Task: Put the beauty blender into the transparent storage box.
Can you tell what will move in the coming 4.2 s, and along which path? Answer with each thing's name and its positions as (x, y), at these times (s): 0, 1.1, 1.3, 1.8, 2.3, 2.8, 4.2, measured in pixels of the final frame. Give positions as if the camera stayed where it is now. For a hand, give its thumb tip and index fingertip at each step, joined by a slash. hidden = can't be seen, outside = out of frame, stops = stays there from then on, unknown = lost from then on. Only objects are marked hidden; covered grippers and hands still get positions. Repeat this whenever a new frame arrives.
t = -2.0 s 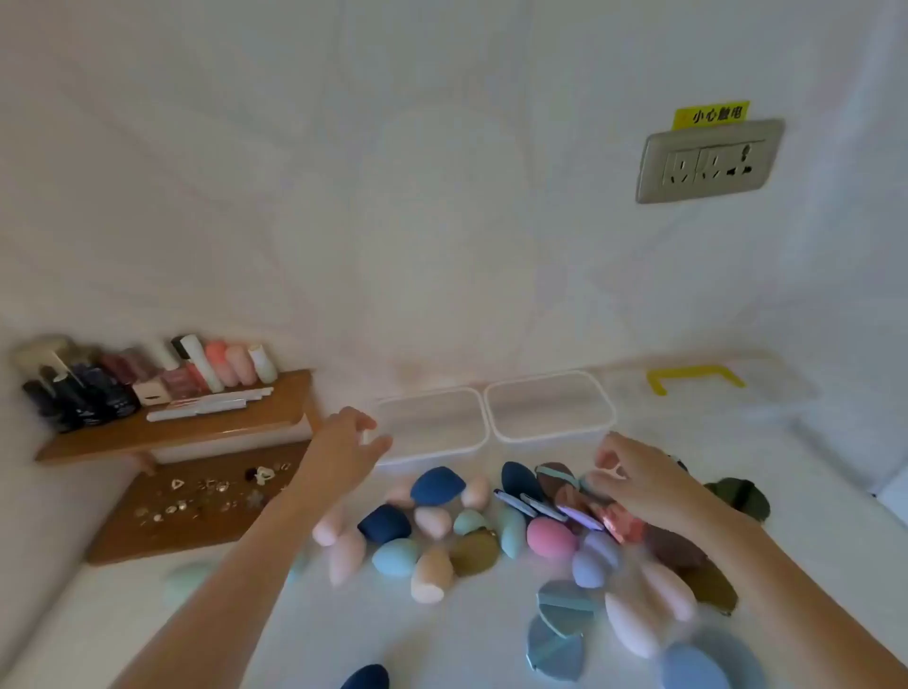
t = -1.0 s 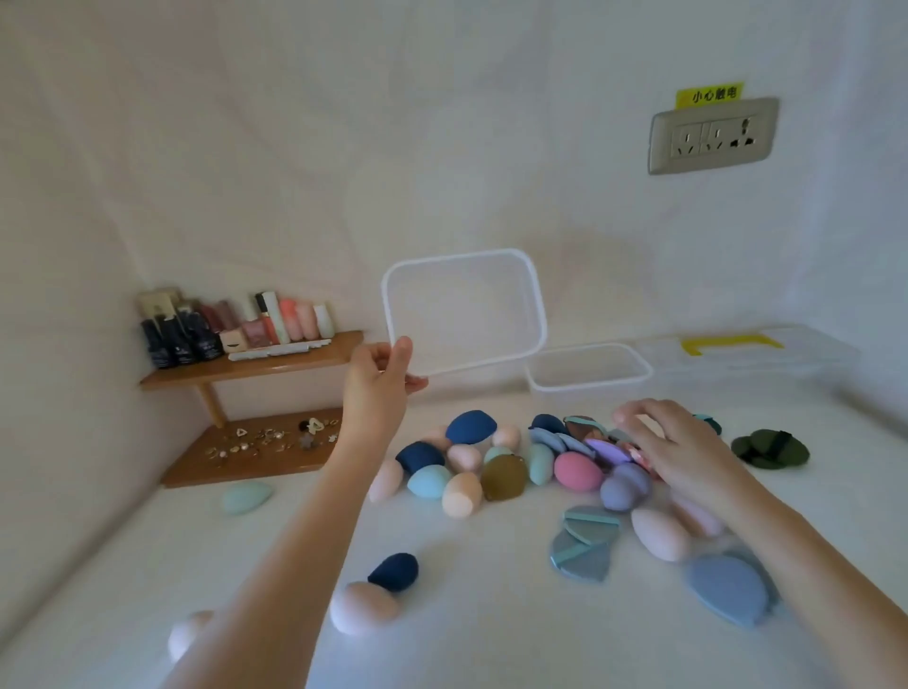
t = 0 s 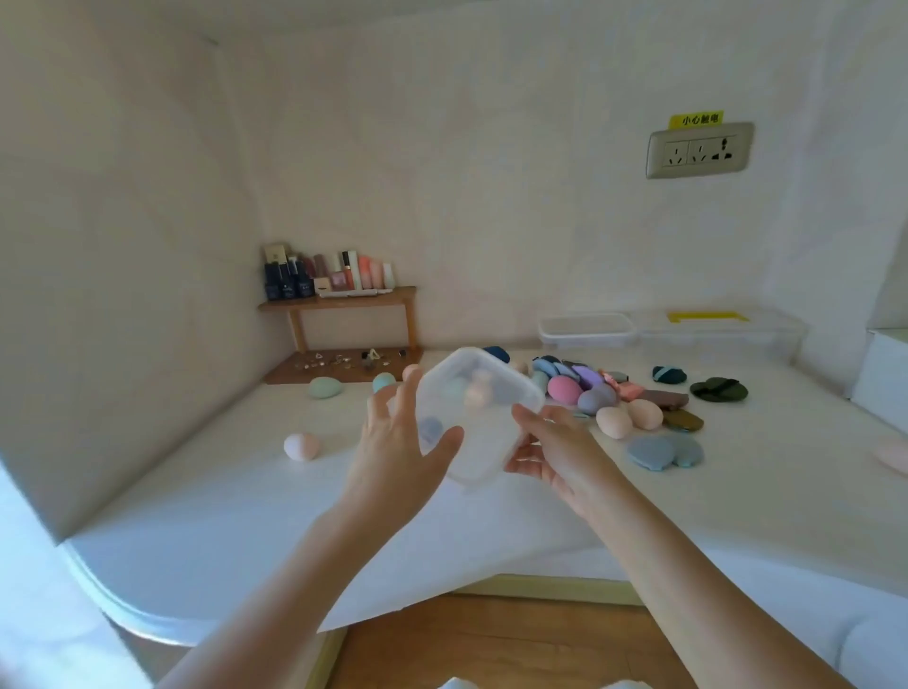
transparent storage box with hinged lid: (475, 415) (479, 420) (488, 421) (476, 411) (480, 419) (474, 412) (494, 400)
hot pink beauty blender: (565, 389) (565, 389) (565, 389) (565, 389) (565, 389) (565, 389) (557, 319)
left hand: (459, 419)/(423, 361) (504, 482)/(475, 397) (504, 444)/(477, 387) (418, 368)/(433, 362) (421, 378)/(419, 374) (411, 373)/(370, 334) (457, 403)/(405, 364)
right hand: (507, 407)/(509, 412) (521, 393)/(526, 383) (548, 377)/(539, 368) (521, 408)/(540, 379) (524, 419)/(533, 389) (514, 396)/(528, 385) (551, 322)/(558, 314)

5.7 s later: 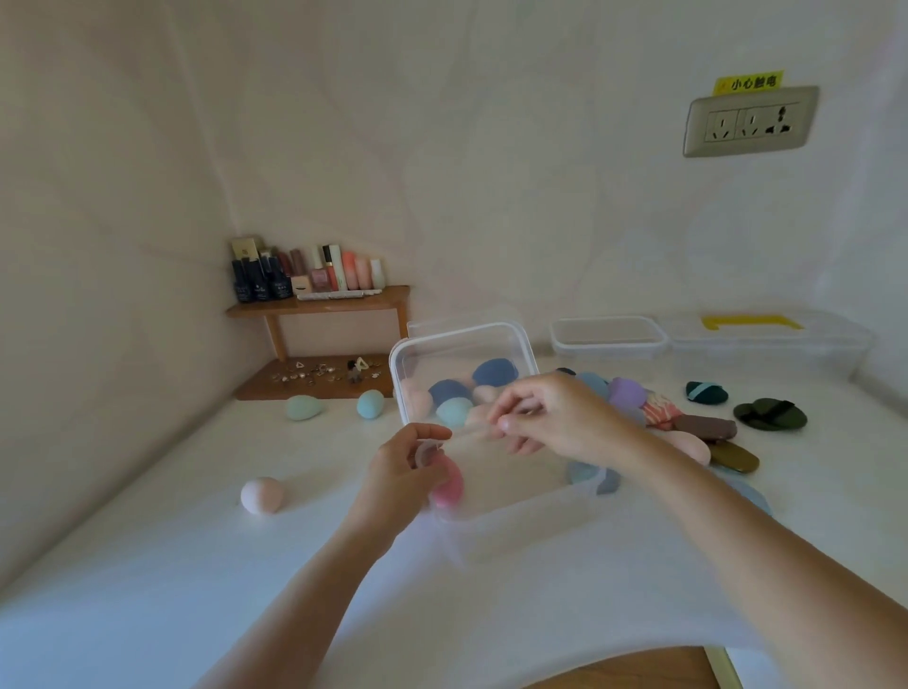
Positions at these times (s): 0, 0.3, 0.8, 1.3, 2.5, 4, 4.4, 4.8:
hot pink beauty blender: (445, 483) (461, 482) (472, 474) hidden (466, 464) (458, 457) stops
pale pink beauty blender: (653, 463) (653, 463) (650, 425) (485, 486) (476, 491) (465, 488) (470, 504) (462, 527)
pale pink beauty blender: (687, 449) (687, 449) (687, 449) (687, 449) (687, 449) (493, 481) (482, 470) (462, 476)
left hand: (443, 466)/(453, 436) (457, 456)/(479, 453) (464, 443)/(485, 446) (463, 443)/(479, 446) (481, 492)/(489, 448) (479, 472)/(479, 435) (470, 469)/(477, 436) (467, 478)/(478, 437)
right hand: (501, 422)/(494, 427) (638, 431)/(628, 425) (639, 432)/(646, 420) (483, 494)/(483, 472) (522, 442)/(515, 452) (504, 489)/(488, 483) (472, 507)/(482, 507) (472, 515)/(466, 515)

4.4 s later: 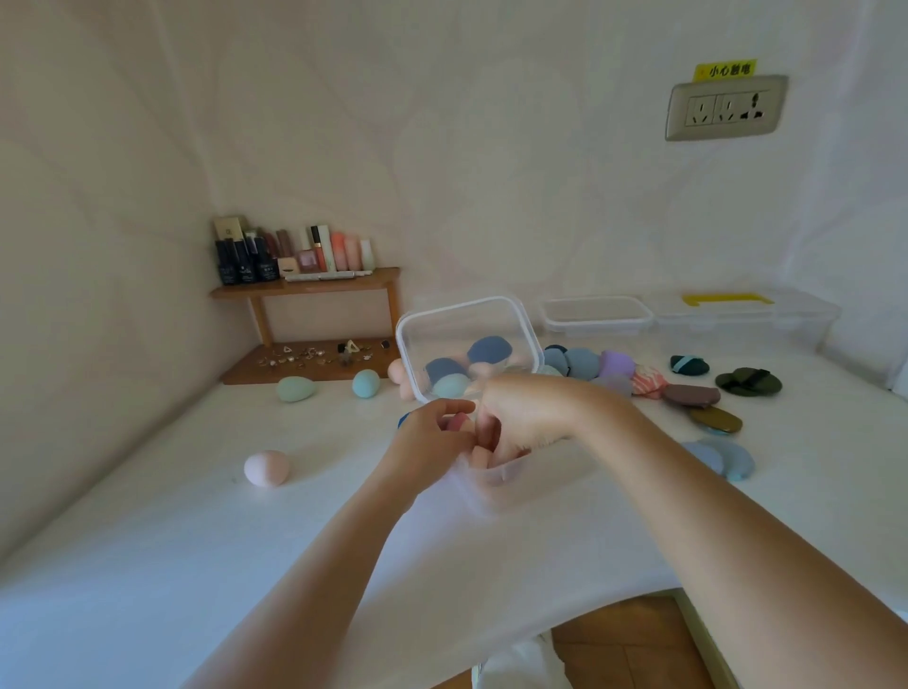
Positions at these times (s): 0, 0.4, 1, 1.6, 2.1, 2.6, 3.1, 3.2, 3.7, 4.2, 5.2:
pale pink beauty blender: (480, 462) (473, 480) (480, 460) (479, 479) stops
pale pink beauty blender: (488, 432) (468, 439) (472, 440) (477, 441) (467, 440) (464, 442) (467, 442) (467, 442) (470, 444) (455, 444) (455, 444)
gray-purple beauty blender: (609, 385) (609, 385) (609, 385) (609, 385) (609, 385) (610, 365) (511, 450) (511, 458) (503, 462) (491, 446) (497, 458)
pale pink beauty blender: (267, 469) (267, 469) (267, 469) (267, 469) (267, 469) (267, 469) (267, 469) (267, 469) (267, 469) (267, 469) (476, 393)
left hand: (473, 436)/(477, 405) (469, 445)/(478, 406) (469, 446)/(476, 408) (483, 452)/(496, 438) (480, 451)/(476, 450) (480, 455)/(478, 447) (480, 458)/(481, 446) (479, 459)/(482, 445) (482, 457)/(485, 439) (284, 433)/(278, 411) (477, 375)/(483, 383)
right hand: (478, 469)/(488, 468) (479, 477)/(471, 479) (474, 478)/(470, 466) (509, 420)/(509, 416) (612, 356)/(602, 345) (604, 369)/(610, 362) (515, 456)/(486, 443) (509, 467)/(482, 452) (484, 512)/(463, 467) (478, 479)/(460, 451) (491, 493)/(462, 456)

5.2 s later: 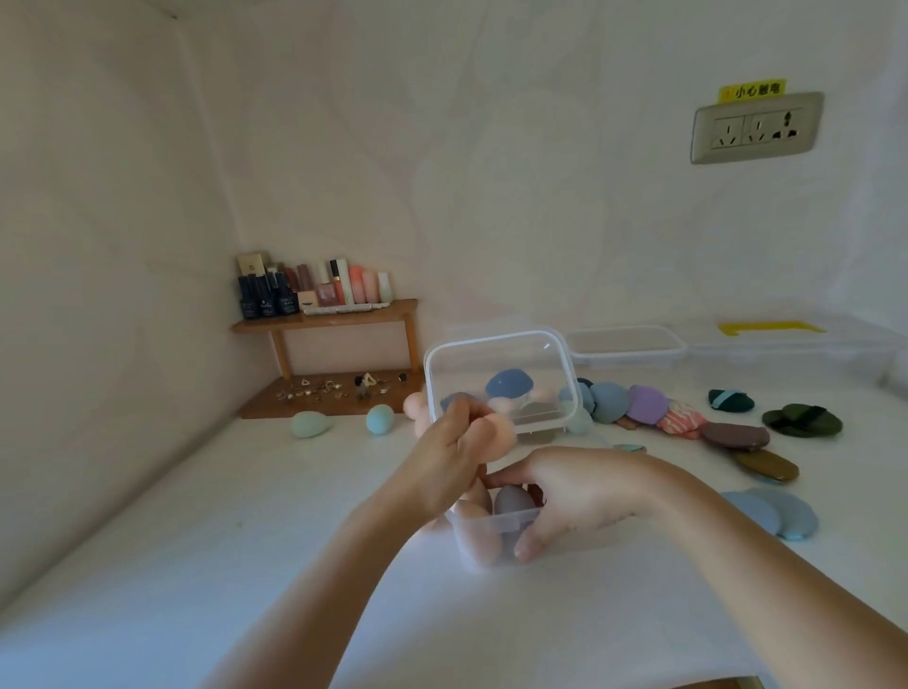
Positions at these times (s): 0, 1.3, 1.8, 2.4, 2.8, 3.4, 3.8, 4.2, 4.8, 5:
transparent storage box with hinged lid: (525, 477) (512, 491) (512, 491) (512, 491) (512, 491) (512, 491) (512, 491) (472, 495) (460, 483) (470, 469)
gray-purple beauty blender: (514, 510) (493, 517) (491, 517) (492, 522) (494, 527) (493, 531) (491, 535) (457, 533) (441, 515) (441, 515)
pale pink beauty blender: (414, 514) (414, 514) (413, 519) (473, 422) (491, 462) (480, 482) hidden hidden hidden hidden
left hand: (491, 415)/(499, 424) (450, 440)/(458, 438) (432, 501)/(431, 487) (480, 435)/(468, 399) (495, 474)/(508, 448) (484, 481)/(493, 470) (492, 480)/(508, 480) (462, 479)/(479, 465) (468, 478)/(455, 482) (485, 466)/(471, 473)
right hand: (507, 550)/(476, 505) (500, 509)/(490, 497) (496, 510)/(491, 493) (502, 507)/(484, 495) (504, 514)/(481, 498) (489, 530)/(484, 495) (506, 528)/(485, 490) (465, 530)/(464, 502) (465, 484)/(487, 469) (540, 408)/(557, 409)

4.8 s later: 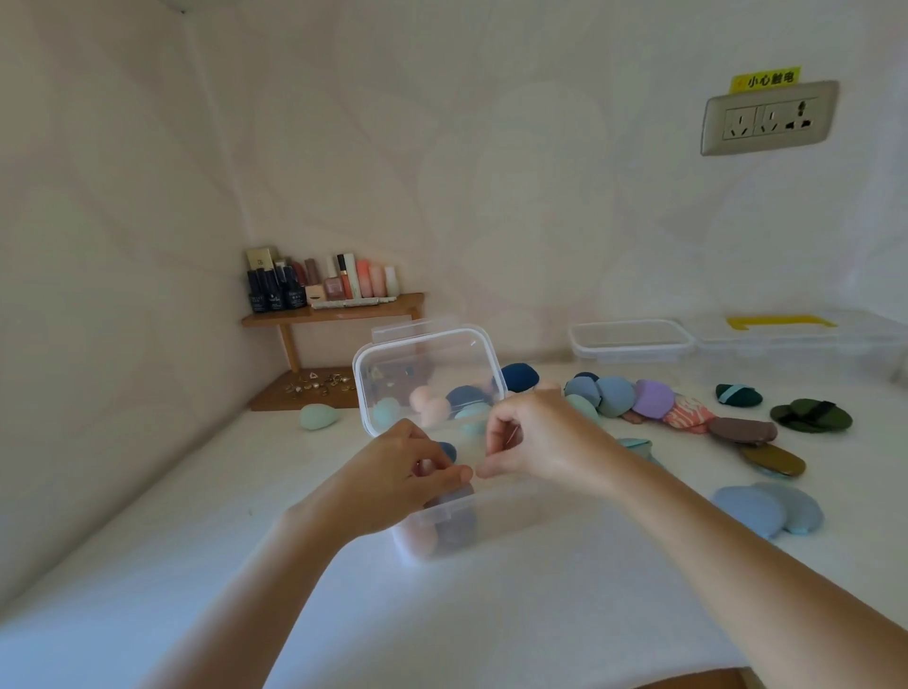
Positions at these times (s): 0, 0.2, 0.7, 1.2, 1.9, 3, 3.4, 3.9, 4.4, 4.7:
transparent storage box with hinged lid: (465, 475) (476, 461) (466, 467) (466, 467) (466, 467) (421, 470) (435, 467) stops
pale pink beauty blender: hidden hidden (460, 456) (446, 459) (430, 471) (405, 472) (414, 472) (422, 473) stops
mint green beauty blender: (582, 408) (582, 408) (573, 403) (488, 385) (465, 463) (427, 453) (434, 451) (441, 448) stops
peach beauty blender: (503, 426) (503, 426) (503, 426) (503, 426) hidden (512, 431) (514, 417) (469, 461) (468, 473) (455, 465)
left hand: (474, 470)/(461, 474) (491, 459)/(477, 465) (494, 459)/(475, 456) (481, 466)/(464, 462) (462, 479)/(452, 473) (440, 477)/(437, 457) (444, 480)/(444, 452) (455, 485)/(457, 449) (458, 488)/(462, 467) (457, 487)/(456, 456)
right hand: (470, 476)/(493, 461) (546, 401)/(563, 403) (570, 411)/(557, 388) (479, 397)/(470, 381) (462, 452)/(452, 440) (521, 423)/(481, 429) (514, 420)/(505, 402) (477, 459)/(447, 450) (483, 462)/(450, 479) (470, 451)/(457, 441)

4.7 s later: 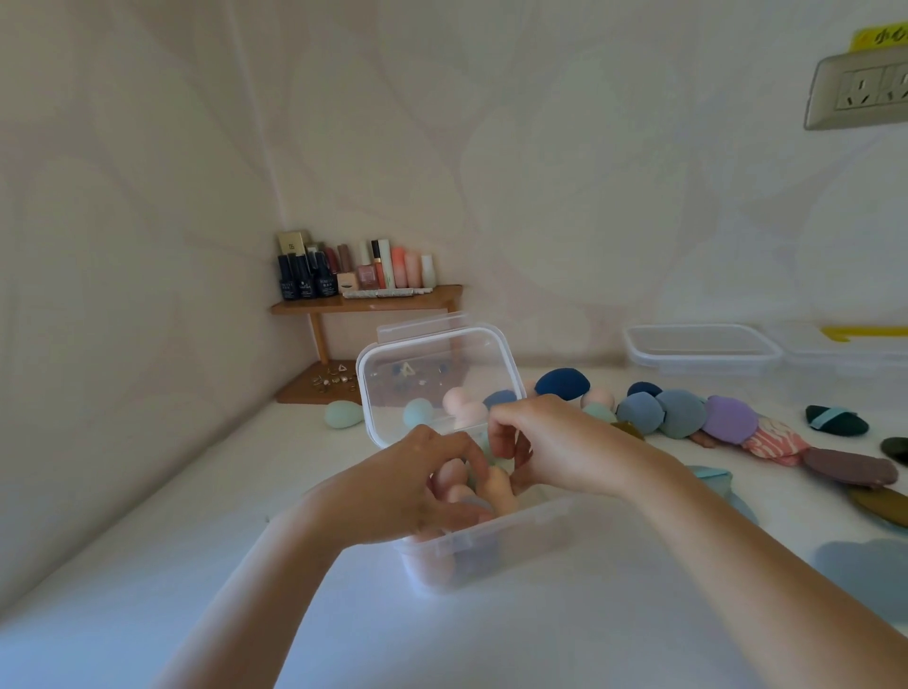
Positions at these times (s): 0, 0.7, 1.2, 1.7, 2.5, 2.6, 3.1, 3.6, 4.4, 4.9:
transparent storage box with hinged lid: (474, 492) (474, 492) (474, 492) (474, 492) (474, 492) (468, 495) (466, 509) (444, 493) stops
peach beauty blender: (497, 490) (502, 481) (502, 481) (492, 467) (491, 479) (487, 484) (481, 494) (457, 483) (466, 485) (452, 489)
pale pink angled beauty blender: hidden (552, 411) (550, 391) (515, 485) (513, 518) (515, 522) (515, 532) (489, 520) (489, 519) (483, 525)
navy blue beauty blender: (562, 384) (562, 384) (562, 384) (562, 384) (562, 384) (562, 384) (562, 384) (562, 384) (490, 372) (460, 411)
left hand: (498, 517)/(497, 479) (498, 503)/(521, 485) (495, 503)/(518, 484) (501, 502)/(521, 469) (508, 509)/(518, 458) (512, 511)/(526, 474) (511, 518)/(522, 498) (485, 510)/(496, 487) (475, 506)/(502, 456) (483, 507)/(495, 496)
right hand: (513, 471)/(499, 460) (557, 407)/(542, 415) (542, 397)/(542, 370) (522, 493)/(505, 481) (519, 517)/(514, 502) (531, 502)/(524, 498) (542, 514)/(533, 500) (553, 380)/(543, 386) (504, 377)/(508, 374) (493, 445)/(475, 404)

